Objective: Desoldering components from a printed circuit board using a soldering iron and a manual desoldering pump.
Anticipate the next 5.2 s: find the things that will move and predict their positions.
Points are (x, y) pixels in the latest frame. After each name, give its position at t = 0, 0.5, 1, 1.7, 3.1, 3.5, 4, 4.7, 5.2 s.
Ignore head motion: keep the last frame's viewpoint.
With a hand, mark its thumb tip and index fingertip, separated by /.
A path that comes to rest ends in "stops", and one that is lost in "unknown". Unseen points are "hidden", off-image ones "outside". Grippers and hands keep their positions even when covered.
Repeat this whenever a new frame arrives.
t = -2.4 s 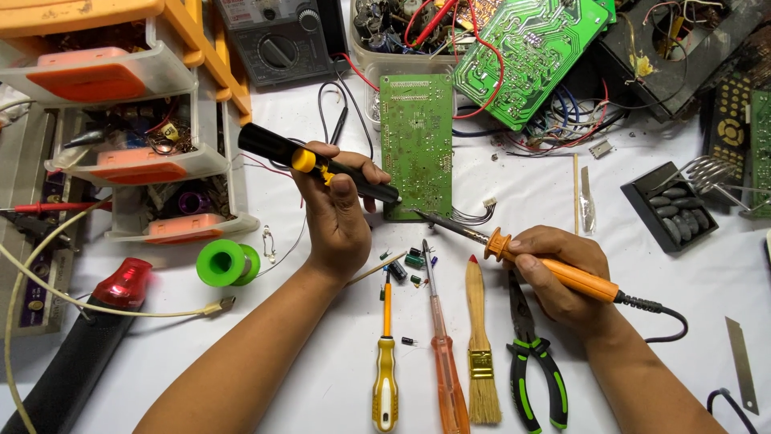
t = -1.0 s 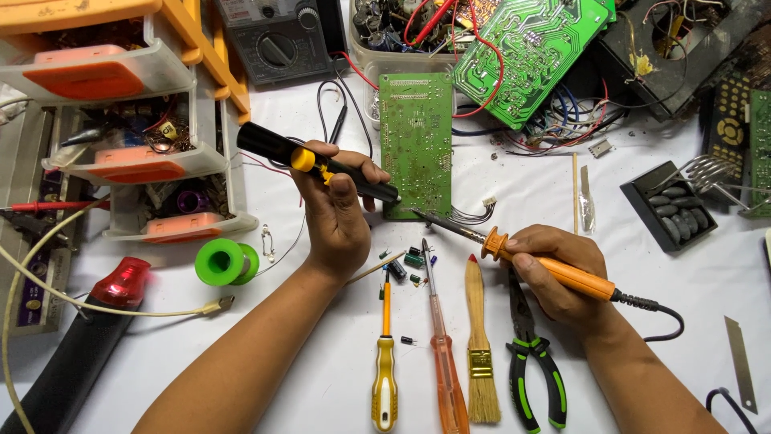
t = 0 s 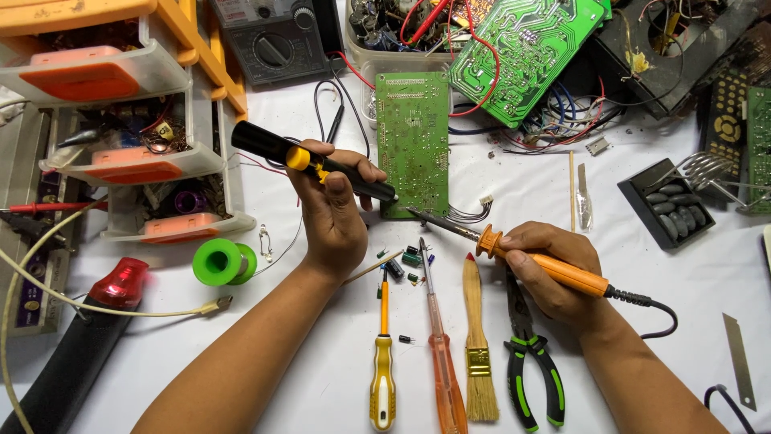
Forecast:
black and yellow desoldering pump: (313, 163) (315, 164) (315, 165) (315, 163) (315, 164) (315, 165) (319, 170) (338, 185) (340, 186)
left hand: (327, 181)/(334, 154) (327, 182)/(334, 155) (327, 183)/(334, 155) (327, 182)/(333, 155) (327, 183)/(334, 156) (327, 184)/(335, 156) (330, 190)/(342, 161) (353, 208)/(364, 176) (358, 208)/(364, 175)

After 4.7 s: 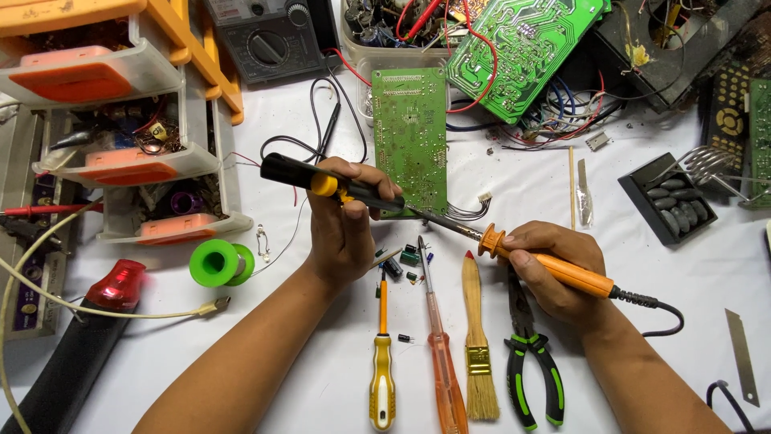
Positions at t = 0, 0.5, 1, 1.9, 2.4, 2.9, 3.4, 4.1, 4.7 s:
black and yellow desoldering pump: (334, 184) (336, 185) (330, 179) (329, 179) (329, 179) (328, 179) (335, 182) (344, 189) (282, 52)
left hand: (349, 207)/(360, 175) (354, 208)/(360, 173) (346, 203)/(351, 165) (344, 202)/(352, 171) (343, 203)/(352, 171) (344, 202)/(350, 170) (353, 206)/(358, 173) (361, 206)/(369, 180) (235, 45)/(303, 52)

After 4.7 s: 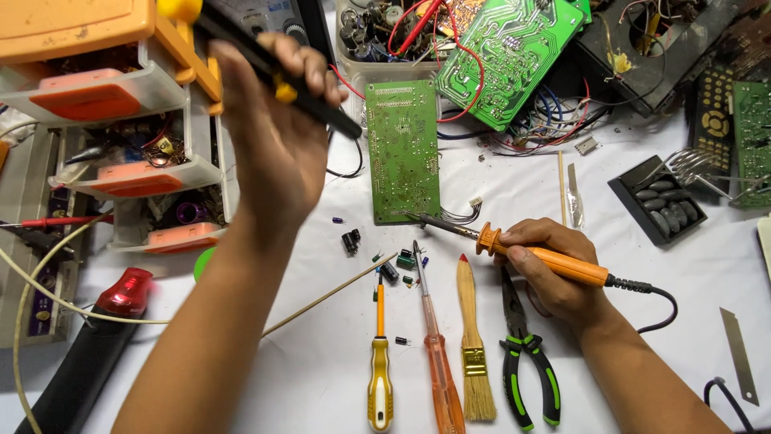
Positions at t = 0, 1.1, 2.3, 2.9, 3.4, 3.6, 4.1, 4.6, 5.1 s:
orange soldering iron: (496, 242) (504, 242) (579, 228) (597, 207) (601, 202) (600, 202) (577, 235) (537, 267) (528, 269)
black and yellow desoldering pump: (272, 70) (309, 11) (323, 301) (319, 272) (307, 263) (305, 265) (308, 265) (240, 245) (282, 111)
left hand: (229, 66)/(293, 69) outside (345, 305)/(345, 286) (300, 279)/(332, 265) (299, 289)/(315, 272) (297, 289)/(313, 276) (291, 289)/(315, 272) (264, 246)/(252, 224) (292, 106)/(289, 81)
right hand: (517, 252)/(507, 243) (524, 251)/(513, 243) (603, 247)/(602, 227) (613, 223)/(620, 205) (618, 215)/(624, 196) (616, 215)/(624, 195) (593, 252)/(599, 234) (549, 277)/(553, 266) (525, 286)/(539, 269)

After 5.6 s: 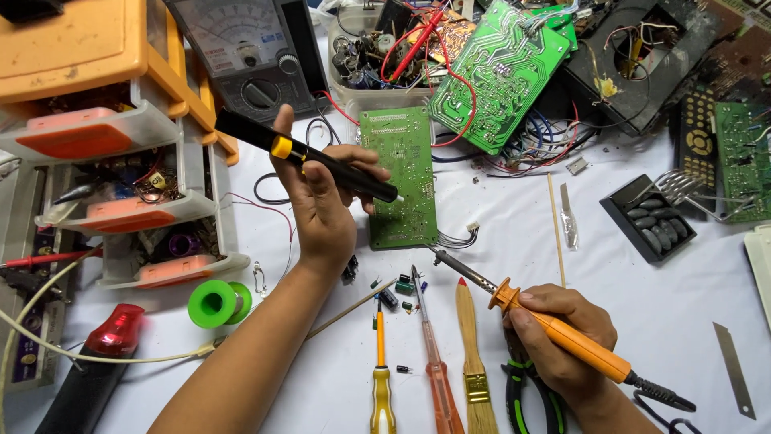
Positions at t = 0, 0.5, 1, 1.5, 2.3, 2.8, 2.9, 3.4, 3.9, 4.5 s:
orange soldering iron: (513, 301) (507, 293) (504, 292) (502, 292) (504, 292) (501, 293) (501, 295) (496, 298) (501, 293) (502, 294)
black and yellow desoldering pump: (307, 157) (326, 169) (347, 169) stops
left hand: (310, 168)/(291, 117) (331, 185)/(341, 162) (358, 184)/(362, 167) stops
right hand: (519, 311)/(523, 302) (512, 306)/(516, 295) (507, 305)/(513, 293) (505, 303)/(508, 294) (509, 301)/(511, 294) (504, 304)/(508, 297) (503, 305)/(506, 298) (499, 308)/(505, 303) (507, 301)/(508, 294) (509, 303)/(510, 296)

